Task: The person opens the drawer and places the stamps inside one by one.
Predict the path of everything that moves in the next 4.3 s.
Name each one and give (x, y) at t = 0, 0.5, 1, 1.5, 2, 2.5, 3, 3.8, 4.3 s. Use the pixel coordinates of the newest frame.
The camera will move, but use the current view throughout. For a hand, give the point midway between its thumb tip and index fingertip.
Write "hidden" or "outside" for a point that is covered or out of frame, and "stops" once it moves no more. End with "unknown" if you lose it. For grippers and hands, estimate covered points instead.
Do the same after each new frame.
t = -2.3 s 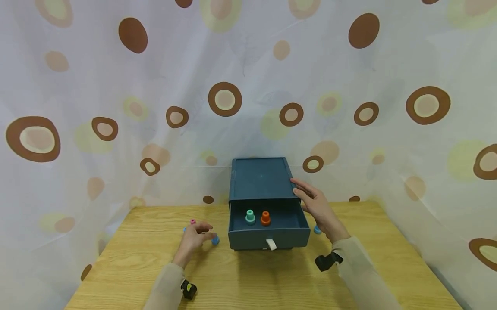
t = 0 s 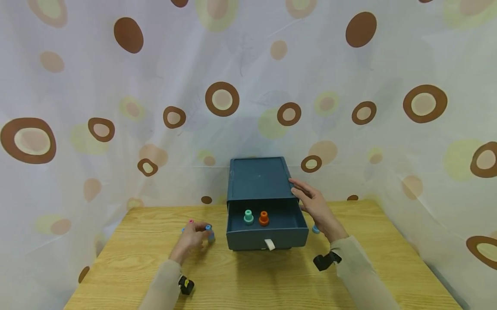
blue stamp: (210, 232) (208, 223) (205, 209) (208, 203) (212, 198) (219, 193) (228, 190) (248, 196) (259, 197)
left hand: (218, 226) (218, 219) (217, 206) (220, 200) (223, 195) (230, 192) (238, 188) (256, 193) (268, 194)

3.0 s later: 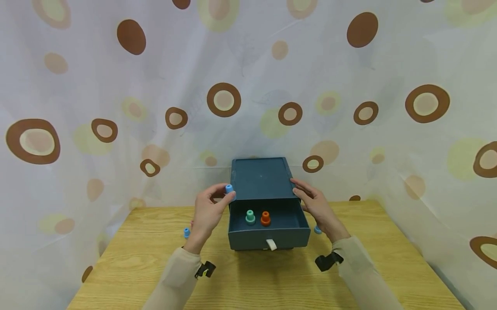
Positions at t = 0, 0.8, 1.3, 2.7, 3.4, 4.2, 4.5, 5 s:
blue stamp: (230, 190) (250, 197) (260, 198) (280, 208) (282, 212) (282, 218) stops
left hand: (240, 189) (258, 193) (269, 195) (288, 205) (290, 209) (288, 208) (288, 206) (283, 201)

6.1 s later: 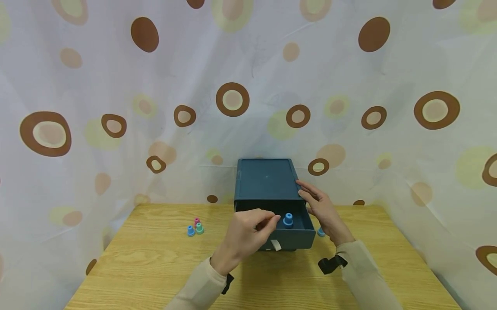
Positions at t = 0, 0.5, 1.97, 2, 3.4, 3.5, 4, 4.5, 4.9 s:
dark blue drawer with white tab: (283, 234) (283, 234) (274, 227) (274, 227) (273, 215) (272, 215) (271, 211) stops
left hand: (283, 219) (288, 234) (284, 239) (284, 238) (283, 224) (282, 223) (281, 218) (279, 213) (279, 213)

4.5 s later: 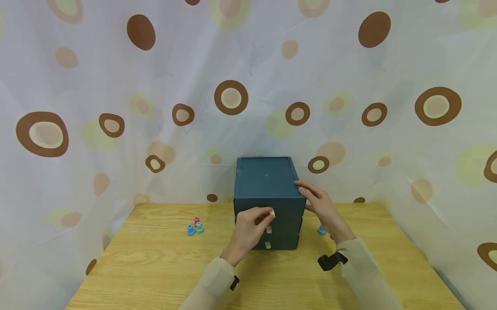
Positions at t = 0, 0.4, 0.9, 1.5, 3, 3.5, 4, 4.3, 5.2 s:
dark blue drawer with white tab: (273, 226) (273, 226) (273, 226) (273, 226) (272, 238) (272, 242) (272, 244) stops
left hand: (279, 212) (279, 212) (275, 221) (277, 226) (280, 247) (280, 253) (281, 256) stops

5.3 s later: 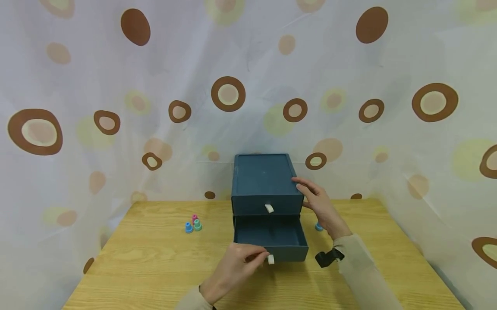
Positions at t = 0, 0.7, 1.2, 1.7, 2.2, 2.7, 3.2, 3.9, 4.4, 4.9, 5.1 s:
left hand: (274, 251) (256, 233) (240, 224) (226, 219) (213, 220) (202, 219) (194, 217) (197, 222) stops

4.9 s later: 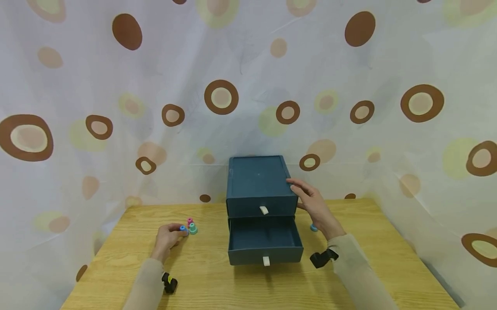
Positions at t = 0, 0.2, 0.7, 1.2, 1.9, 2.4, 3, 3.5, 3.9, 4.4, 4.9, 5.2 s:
blue stamp: (183, 230) (182, 229) (179, 226) (185, 219) (192, 218) (199, 217) (209, 218) (217, 214) (224, 216) (238, 223) (244, 227) (245, 230)
left hand: (194, 226) (192, 225) (190, 222) (197, 215) (204, 215) (210, 214) (220, 215) (227, 212) (235, 213) (247, 219) (252, 223) (254, 225)

